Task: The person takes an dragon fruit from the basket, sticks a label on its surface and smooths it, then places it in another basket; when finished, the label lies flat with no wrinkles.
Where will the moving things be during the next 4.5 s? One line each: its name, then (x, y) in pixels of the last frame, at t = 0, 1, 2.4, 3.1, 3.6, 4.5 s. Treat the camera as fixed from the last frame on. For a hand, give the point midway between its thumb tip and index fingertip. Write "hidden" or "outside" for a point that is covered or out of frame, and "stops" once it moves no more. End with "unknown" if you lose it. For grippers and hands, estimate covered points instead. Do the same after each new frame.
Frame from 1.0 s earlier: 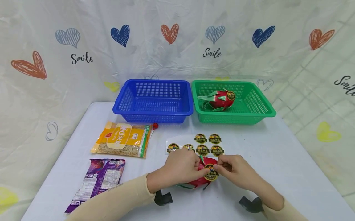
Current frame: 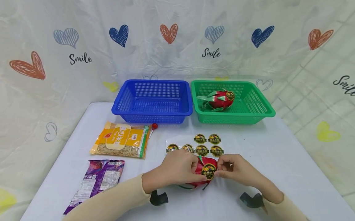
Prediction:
red dragon fruit with a round gold label: (198, 173) (199, 172) (211, 134) (227, 104) (231, 101) (226, 105)
left hand: (203, 177) (205, 170) (217, 133) (235, 101) (239, 98) (233, 103)
right hand: (223, 173) (241, 141) (239, 114) stops

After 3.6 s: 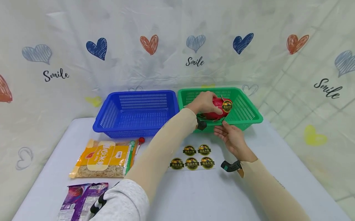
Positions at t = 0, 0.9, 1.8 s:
left hand: (225, 105) (219, 110) (219, 112)

